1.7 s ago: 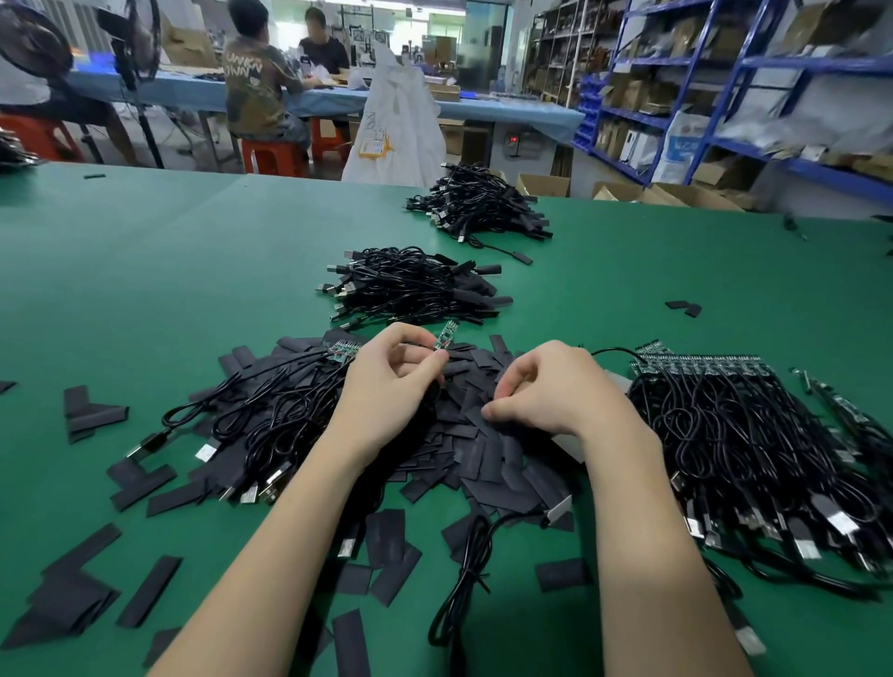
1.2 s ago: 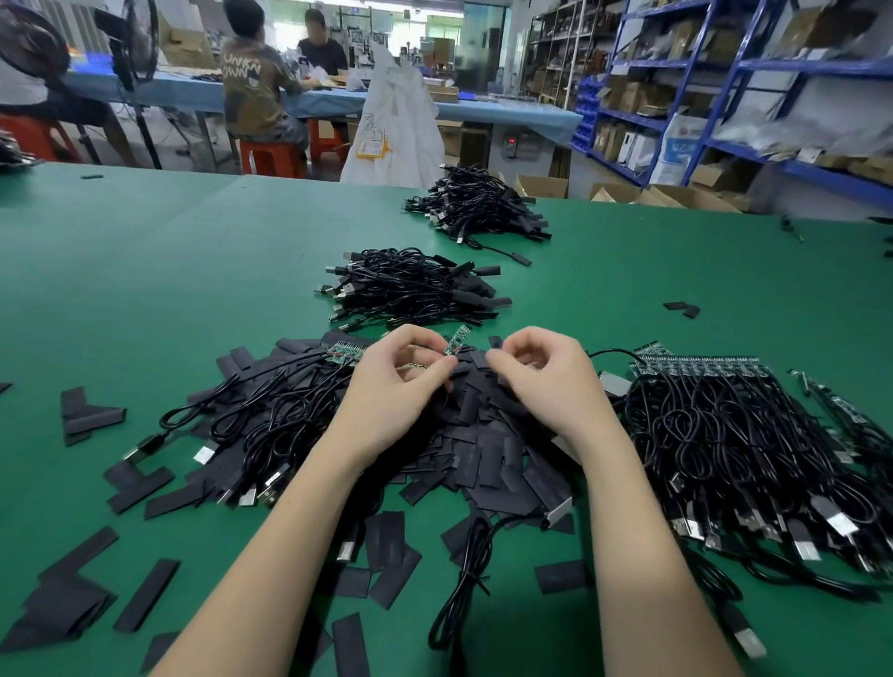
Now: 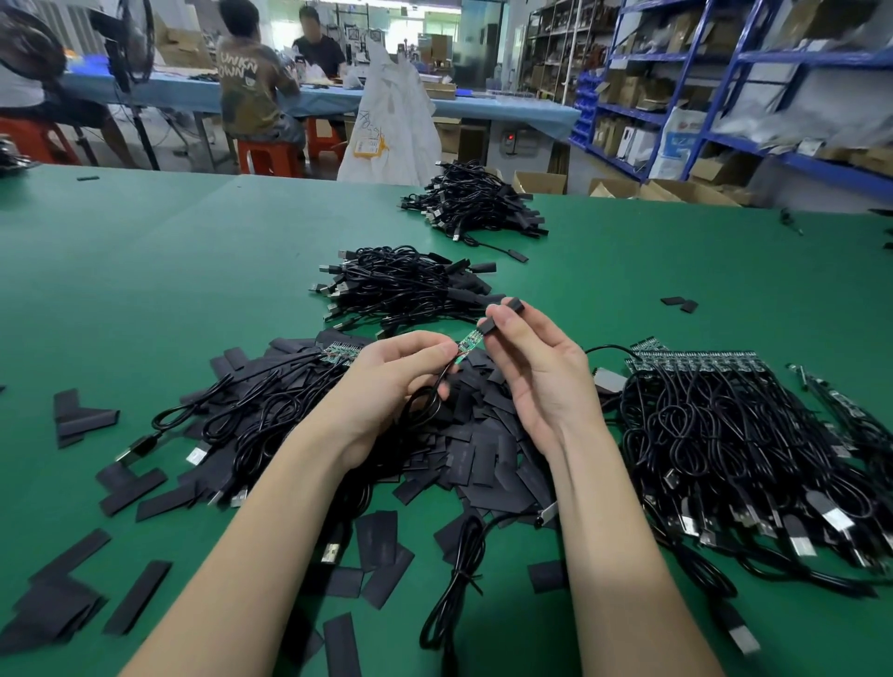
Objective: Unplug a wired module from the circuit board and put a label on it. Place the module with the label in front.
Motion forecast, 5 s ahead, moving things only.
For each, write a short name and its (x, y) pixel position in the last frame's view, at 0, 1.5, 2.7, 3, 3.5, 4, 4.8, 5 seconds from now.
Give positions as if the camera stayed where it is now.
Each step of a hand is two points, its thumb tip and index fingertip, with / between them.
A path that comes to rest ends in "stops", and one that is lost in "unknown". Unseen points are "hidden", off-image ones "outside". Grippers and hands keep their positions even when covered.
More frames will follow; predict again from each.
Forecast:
black USB cable with module: (423, 401) (450, 363) (450, 350) (449, 348) (455, 347) stops
black sleeve label: (500, 315) (485, 330) (468, 329) (467, 327) (473, 330) stops
right hand: (497, 317)/(500, 304) (479, 326)/(482, 319) (471, 318)/(476, 299) (471, 318)/(479, 300) (475, 317)/(483, 301) (470, 331)/(472, 319) (469, 328)/(475, 306) (474, 321)/(480, 298)

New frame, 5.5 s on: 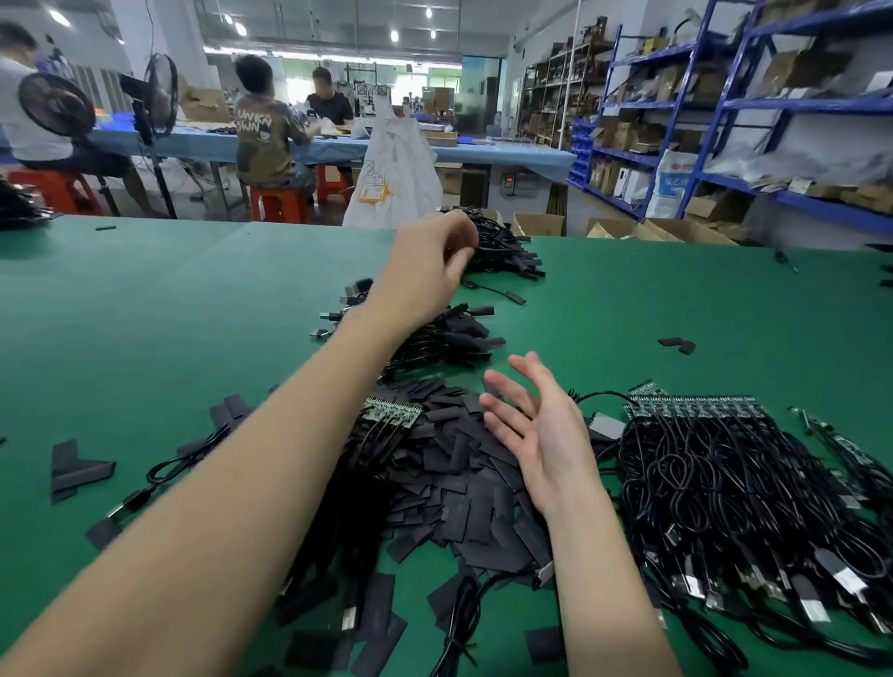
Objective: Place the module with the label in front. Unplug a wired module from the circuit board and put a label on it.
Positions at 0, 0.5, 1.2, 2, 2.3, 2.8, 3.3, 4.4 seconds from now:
green circuit board strip with cables: (389, 413) (389, 413) (402, 428) (419, 404) (417, 412) (416, 414) (415, 446) (415, 446)
black USB cable with module: (449, 279) (430, 312) hidden hidden hidden hidden hidden hidden
black sleeve label: (483, 244) (477, 311) hidden hidden hidden hidden hidden hidden
black USB cable with module: hidden hidden (362, 553) (371, 552) (368, 563) (375, 557) (380, 574) (375, 572)
left hand: (465, 250)/(474, 247) (434, 305)/(433, 270) (402, 413)/(406, 403) (410, 368)/(417, 395) (420, 346)/(387, 409) (415, 348)/(394, 408) (475, 428)/(462, 416) (429, 398)/(428, 415)
right hand: (526, 355)/(504, 357) (516, 360)/(497, 364) (415, 425)/(420, 418) (420, 402)/(424, 398) (414, 405)/(418, 404) (417, 409)/(414, 406) (482, 389)/(479, 395) (457, 410)/(449, 415)

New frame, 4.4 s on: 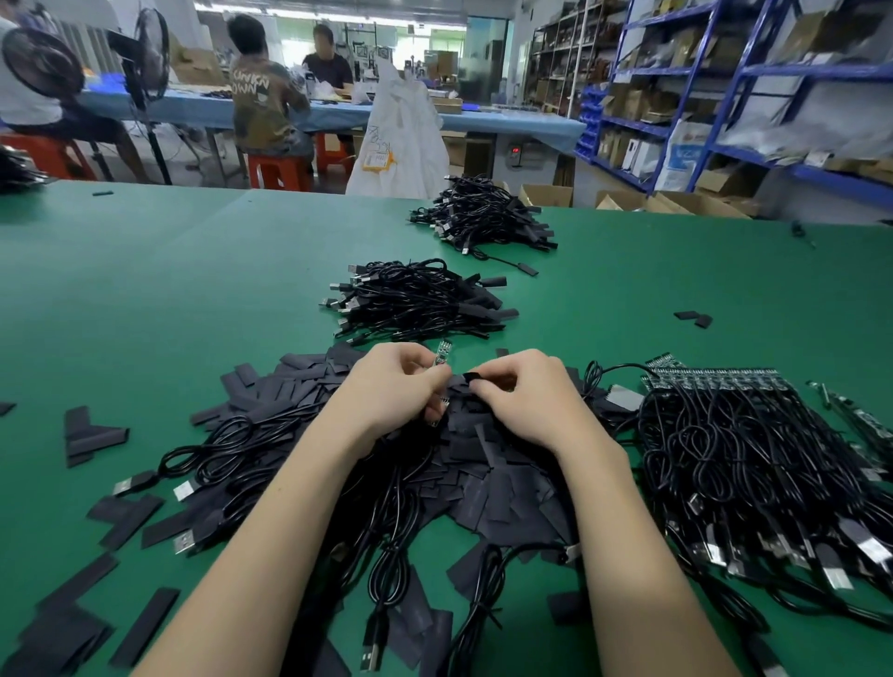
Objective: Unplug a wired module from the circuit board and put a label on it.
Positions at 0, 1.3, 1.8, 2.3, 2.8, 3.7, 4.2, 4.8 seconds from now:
black sleeve label: (472, 377) (531, 326) (531, 330) (534, 337) (518, 336) (511, 338) (506, 335) (497, 335)
left hand: (446, 367)/(445, 384) (480, 359)/(489, 354) (481, 365)/(490, 357) (485, 371)/(482, 360) (492, 361)/(483, 357) (489, 363)/(485, 357) (487, 359)/(480, 353) (481, 358)/(481, 350)
right hand: (473, 380)/(465, 385) (529, 331)/(526, 321) (526, 334)/(523, 324) (532, 342)/(529, 330) (517, 338)/(516, 329) (507, 339)/(506, 331) (502, 338)/(498, 331) (504, 321)/(513, 297)

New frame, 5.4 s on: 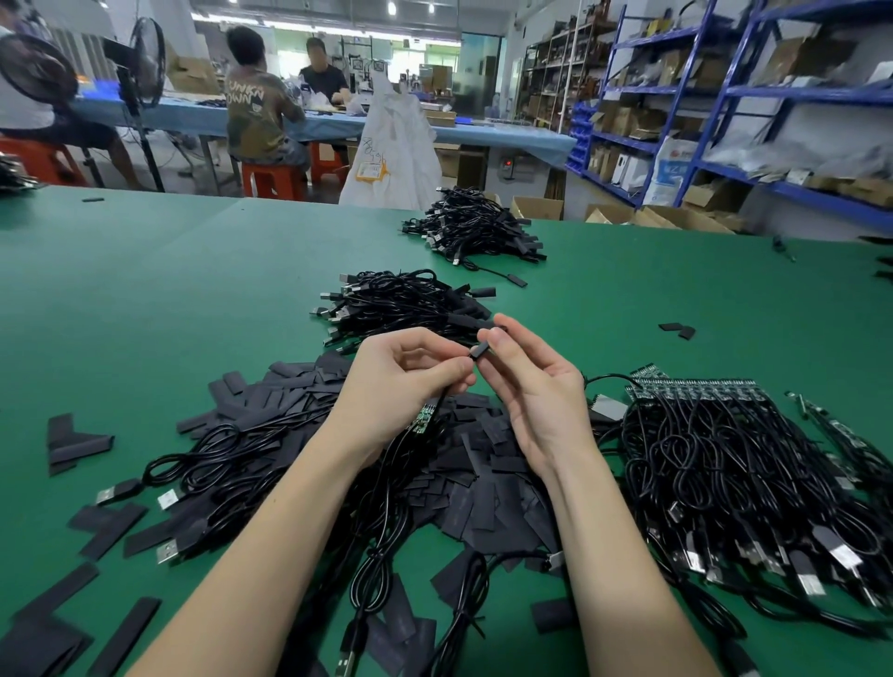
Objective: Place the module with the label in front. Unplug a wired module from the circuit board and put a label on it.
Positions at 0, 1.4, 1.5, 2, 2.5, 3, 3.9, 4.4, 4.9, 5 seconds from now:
green circuit board strip with cables: (423, 417) (423, 417) (423, 417) (423, 417) (403, 420) (408, 407) (390, 421) stops
black USB cable with module: (378, 537) (423, 294) (422, 296) hidden hidden hidden hidden hidden hidden hidden
black sleeve label: (484, 346) (479, 292) (480, 292) hidden hidden hidden hidden hidden hidden hidden
black USB cable with module: hidden hidden hidden (375, 545) (374, 551) (374, 550) (407, 476) (397, 465) (400, 476) (401, 475)
black sleeve label: hidden hidden hidden hidden hidden hidden hidden (474, 412) (468, 375) (457, 381)
left hand: (468, 366)/(469, 361) (414, 277)/(425, 279) (420, 276)/(427, 278) (411, 344)/(425, 352) (432, 358)/(417, 394) (417, 325)/(392, 393) (440, 367)/(438, 362) (419, 361)/(421, 356) (441, 365)/(441, 362) (446, 368)/(448, 366)
right hand: (493, 339)/(492, 320) (553, 321)/(511, 324) (549, 322)/(510, 327) (430, 389)/(440, 399) (418, 415)/(422, 398) (407, 386)/(413, 392) (478, 338)/(472, 346) (466, 418)/(464, 410) (466, 382)/(473, 378) (458, 391)/(464, 386)

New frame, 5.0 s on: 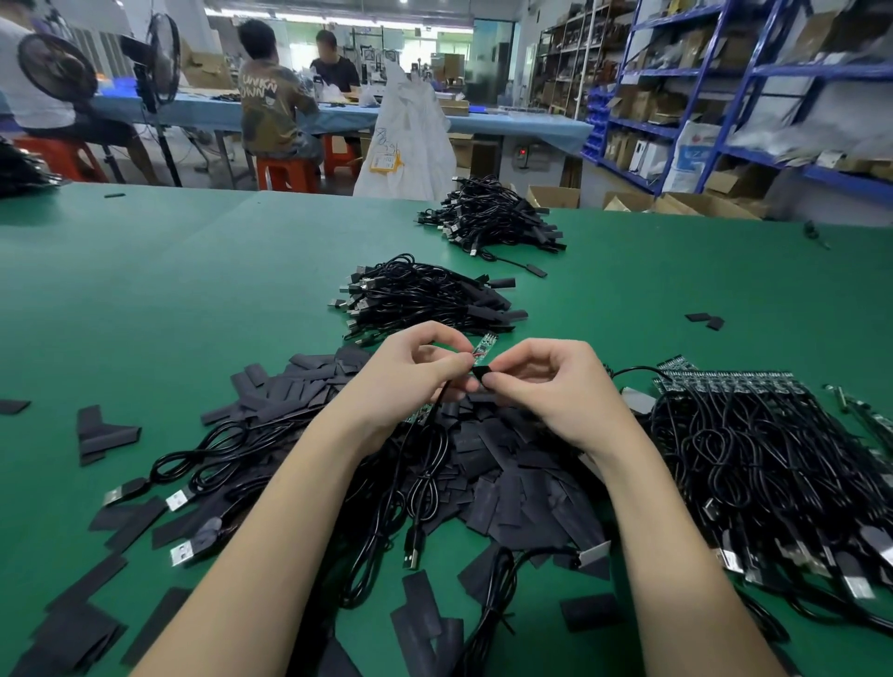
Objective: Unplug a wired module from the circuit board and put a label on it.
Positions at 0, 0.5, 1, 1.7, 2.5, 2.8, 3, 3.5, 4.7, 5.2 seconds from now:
black sleeve label: (481, 373) (493, 369) (523, 349) (542, 327) (542, 339) (542, 335) (544, 337) (542, 338) (517, 342) (517, 341)
left hand: (470, 359)/(473, 357) (473, 357)/(478, 354) (480, 364)/(486, 360) (492, 368)/(496, 365) (494, 373)/(499, 370) (492, 370)/(498, 366) (492, 369)/(499, 365) (497, 376)/(496, 364) (494, 368)/(492, 354) (497, 363)/(493, 352)
right hand: (483, 382)/(489, 377) (487, 388)/(488, 366) (516, 367)/(516, 347) (544, 330)/(541, 315) (544, 338)/(536, 323) (542, 337)/(535, 318) (545, 338)/(540, 321) (540, 341)/(534, 328) (519, 345)/(511, 332) (520, 343)/(512, 329)

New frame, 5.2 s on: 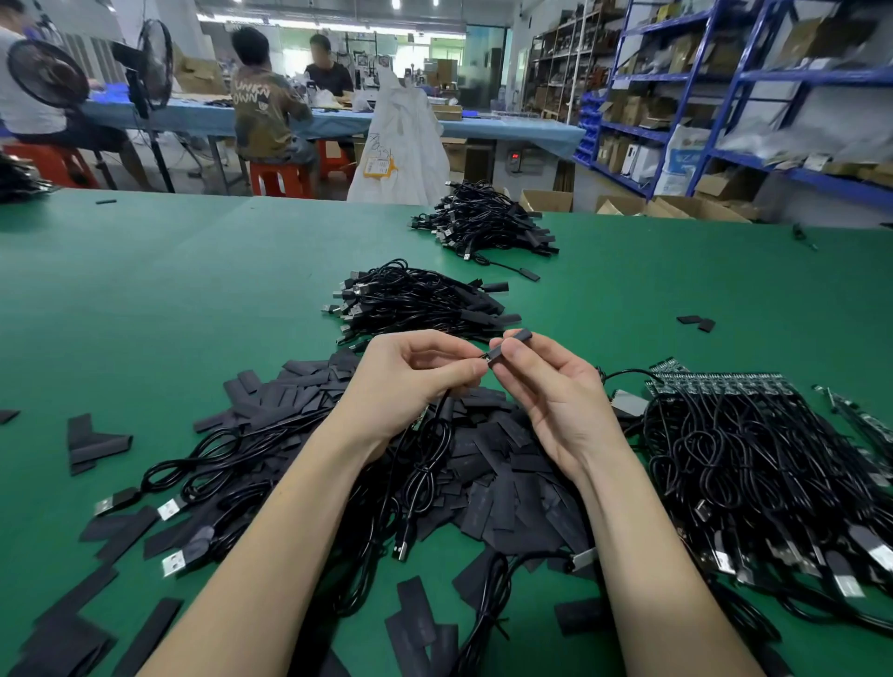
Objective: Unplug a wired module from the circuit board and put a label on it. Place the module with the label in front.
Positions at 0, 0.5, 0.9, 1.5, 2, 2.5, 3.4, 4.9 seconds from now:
black USB cable with module: (426, 461) (425, 458) (428, 459) (428, 458) (440, 378) (436, 286) hidden hidden
black sleeve label: (508, 346) (505, 345) (501, 340) (497, 339) (516, 275) (496, 285) stops
black USB cable with module: hidden hidden hidden hidden hidden (380, 503) (381, 517) (428, 454)
left hand: (488, 368)/(484, 357) (485, 367)/(479, 358) (484, 365)/(479, 355) (480, 364)/(472, 355) (479, 307)/(480, 302) (438, 263)/(445, 261) (432, 345)/(417, 392) (454, 357)/(456, 360)
right hand: (511, 347)/(503, 334) (505, 348)/(498, 336) (500, 335)/(505, 312) (490, 339)/(494, 313) (564, 312)/(547, 314) (550, 324)/(527, 327) (414, 400)/(420, 385) (527, 360)/(515, 355)

